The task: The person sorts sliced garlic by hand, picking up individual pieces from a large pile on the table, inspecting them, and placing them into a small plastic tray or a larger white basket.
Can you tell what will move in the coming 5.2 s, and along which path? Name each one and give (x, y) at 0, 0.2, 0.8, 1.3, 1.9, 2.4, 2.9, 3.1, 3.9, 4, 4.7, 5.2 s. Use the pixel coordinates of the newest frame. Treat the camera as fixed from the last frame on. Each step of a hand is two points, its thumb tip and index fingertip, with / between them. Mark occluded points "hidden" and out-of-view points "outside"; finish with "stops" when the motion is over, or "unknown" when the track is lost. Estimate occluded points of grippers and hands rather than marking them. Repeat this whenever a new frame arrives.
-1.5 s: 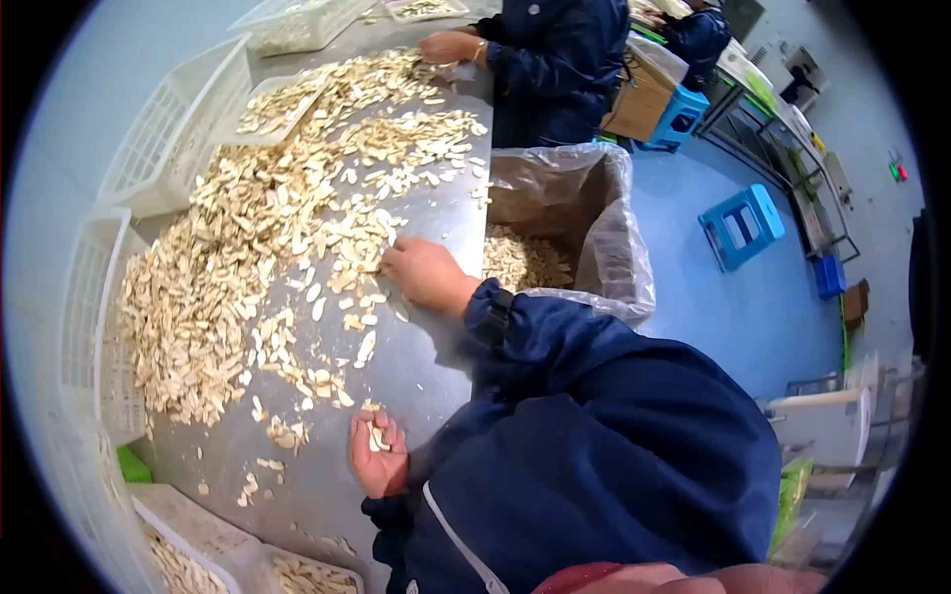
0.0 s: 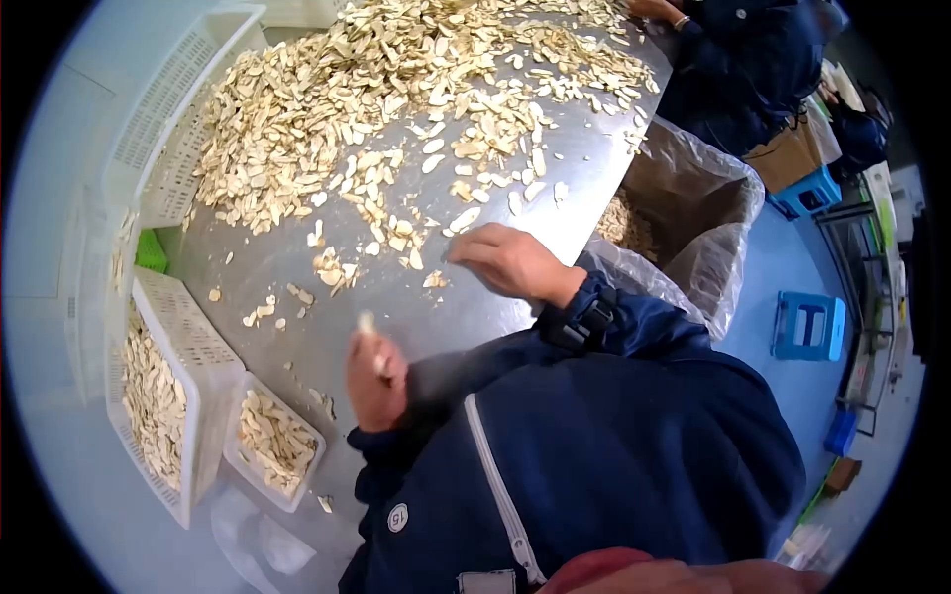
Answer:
handful of garlic slices: (379, 364) (315, 414) (410, 322) (423, 326) stops
pale garlic slice: (366, 322) (279, 382) hidden hidden hidden hidden hidden hidden hidden hidden hidden hidden
left hand: (370, 345)/(376, 349) (289, 393)/(300, 392) (393, 298)/(404, 302) (411, 293)/(428, 295) (414, 286)/(433, 291) (414, 294)/(429, 293) (412, 296)/(427, 294) (409, 295)/(427, 295) (413, 297)/(427, 293) (413, 298)/(427, 296) (412, 297)/(426, 296) (402, 295)/(427, 294)
right hand: (469, 264)/(453, 256) (481, 248)/(467, 239) (461, 243)/(448, 228) (463, 103)/(455, 80) (429, 108)/(426, 81) (454, 193)/(434, 170) (394, 207)/(387, 198) (423, 199)/(418, 187) (485, 190)/(480, 182) (472, 174)/(468, 163) (403, 200)/(394, 190) (381, 207)/(379, 201)

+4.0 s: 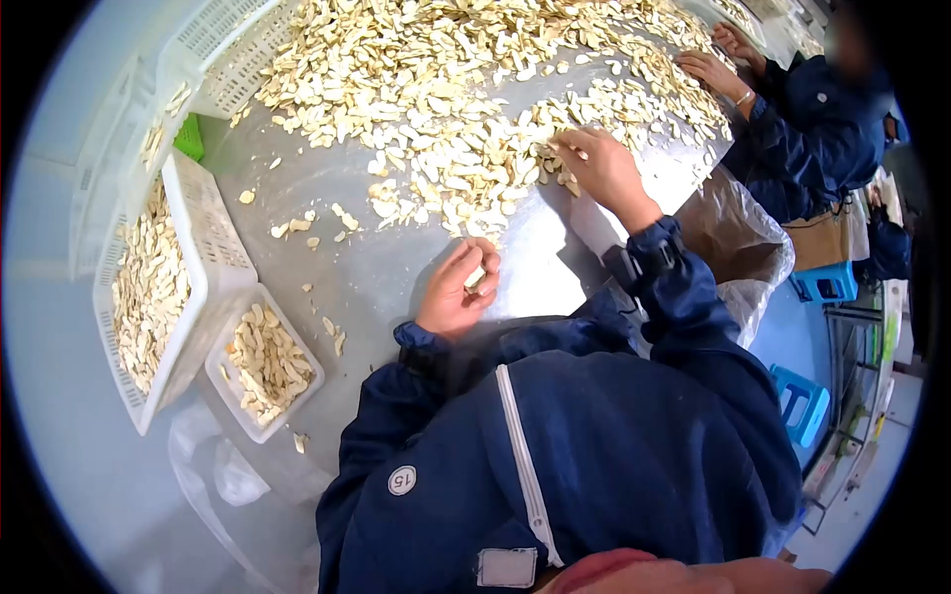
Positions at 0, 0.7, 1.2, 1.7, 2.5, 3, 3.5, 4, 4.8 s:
right hand: (561, 153)/(558, 142) (488, 154)/(481, 143) (462, 154)/(460, 149) (509, 160)/(507, 153) (432, 153)/(421, 143) (466, 135)/(462, 127) (492, 186)/(483, 171) (496, 184)/(501, 172) (547, 144)/(542, 134)

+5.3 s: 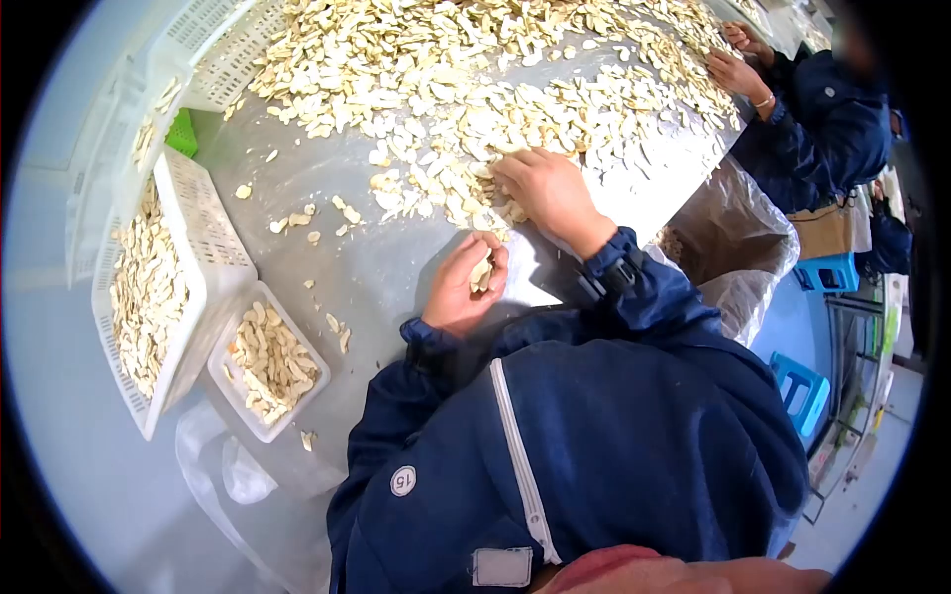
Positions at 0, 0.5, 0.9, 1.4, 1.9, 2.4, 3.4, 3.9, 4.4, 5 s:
left hand: (482, 244)/(495, 245) (494, 266)/(500, 253) (499, 278)/(500, 259) (487, 268)/(500, 260) (477, 241)/(492, 247) stops
right hand: (510, 182)/(500, 169) (550, 147)/(546, 136) (462, 183)/(458, 173) (469, 240)/(456, 225) (484, 176)/(479, 166) (496, 177)/(486, 167) (509, 245)/(493, 229) (570, 154)/(560, 133) (562, 156)/(561, 144) (550, 192)/(542, 190)

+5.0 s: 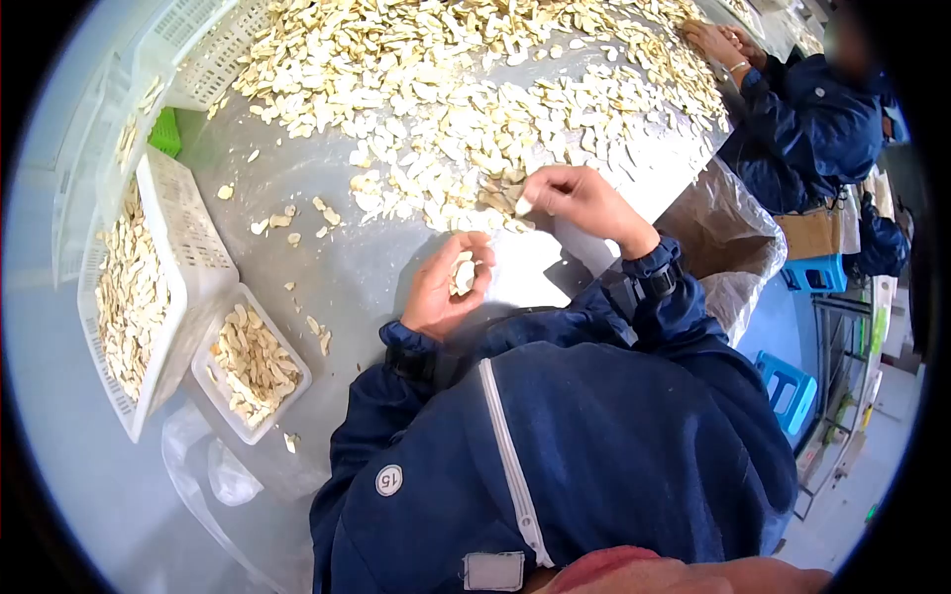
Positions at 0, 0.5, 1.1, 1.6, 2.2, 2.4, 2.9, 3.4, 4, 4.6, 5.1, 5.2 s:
pale garlic slice: hidden hidden hidden hidden hidden hidden hidden hidden hidden (614, 163) (556, 192) (533, 208)
right hand: (531, 195)/(523, 192) (562, 138)/(561, 130) (530, 172)/(520, 160) (607, 139)/(607, 132) (549, 202)/(542, 192) (589, 146)/(584, 136) (591, 133)/(593, 130) (585, 113)/(591, 107) (555, 243)/(550, 236) (628, 162)/(621, 152) (570, 190)/(555, 177) (549, 208)/(537, 197)

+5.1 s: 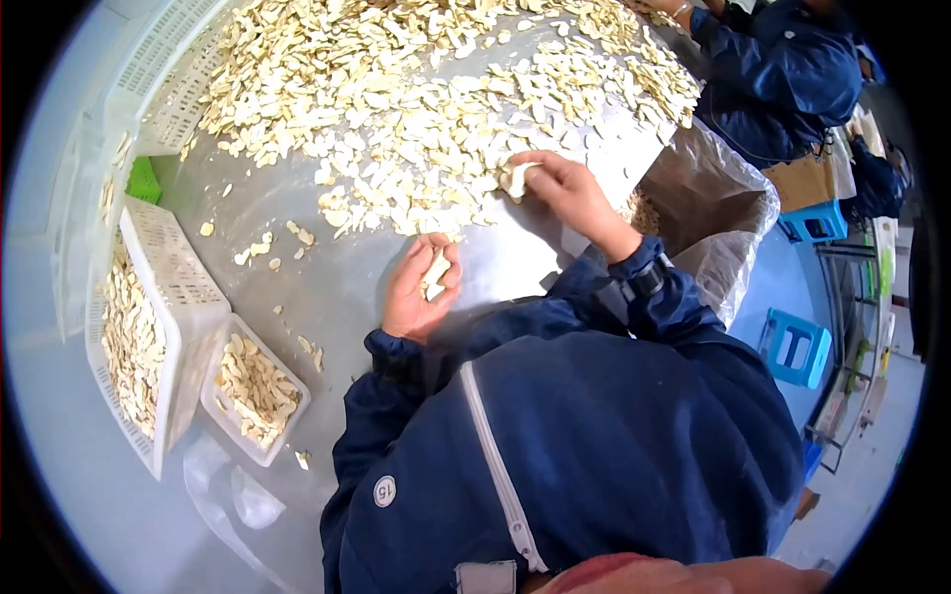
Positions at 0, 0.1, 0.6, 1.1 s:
pale garlic slice: (517, 178) (494, 199) (447, 249) hidden
right hand: (531, 174)/(514, 163) (510, 196)/(497, 187) (471, 251)/(449, 233) (518, 191)/(509, 177)

